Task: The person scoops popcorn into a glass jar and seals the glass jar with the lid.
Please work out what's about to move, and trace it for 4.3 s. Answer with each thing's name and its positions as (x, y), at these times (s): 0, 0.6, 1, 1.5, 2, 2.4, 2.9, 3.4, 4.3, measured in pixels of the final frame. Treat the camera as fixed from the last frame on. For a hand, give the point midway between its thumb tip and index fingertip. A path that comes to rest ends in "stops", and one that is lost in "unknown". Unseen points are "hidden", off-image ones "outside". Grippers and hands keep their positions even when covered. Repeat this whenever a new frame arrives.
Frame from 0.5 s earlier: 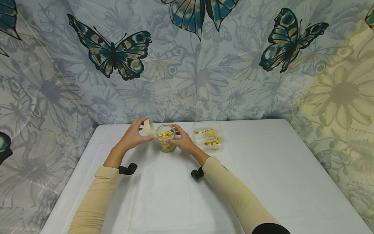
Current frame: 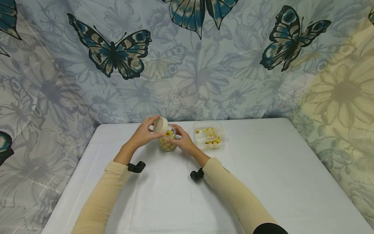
cream jar lid: (161, 125) (166, 129) stops
left hand: (167, 125) (173, 127) (174, 129) (174, 131) (172, 128) (171, 129) (171, 130) (170, 130) (169, 133)

